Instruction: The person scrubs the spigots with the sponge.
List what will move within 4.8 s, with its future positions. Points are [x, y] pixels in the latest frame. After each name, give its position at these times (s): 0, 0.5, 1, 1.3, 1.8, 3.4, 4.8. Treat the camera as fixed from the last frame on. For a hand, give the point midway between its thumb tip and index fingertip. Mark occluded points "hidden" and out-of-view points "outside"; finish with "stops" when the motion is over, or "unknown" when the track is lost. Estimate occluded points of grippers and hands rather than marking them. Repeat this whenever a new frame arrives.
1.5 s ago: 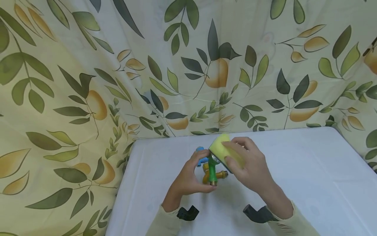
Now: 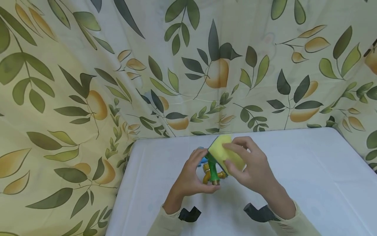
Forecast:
green spigot: [213, 168] [203, 156] [212, 154] [209, 152] [209, 155] [204, 150] [205, 156]
yellow sponge with green scouring pad: [225, 153] [224, 165] [230, 154] [234, 151] [228, 153] [228, 149] hidden
left hand: [223, 166] [217, 156] [217, 156] [215, 157] [216, 158] [210, 152] [206, 151]
right hand: [232, 156] [231, 163] [235, 154] [240, 149] [236, 150] [236, 147] unknown

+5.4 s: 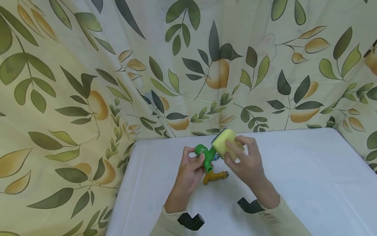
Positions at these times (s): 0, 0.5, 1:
green spigot: [207, 155] [205, 150] [201, 136]
yellow sponge with green scouring pad: hidden [226, 150] [240, 151]
left hand: [207, 152] [205, 144] [203, 131]

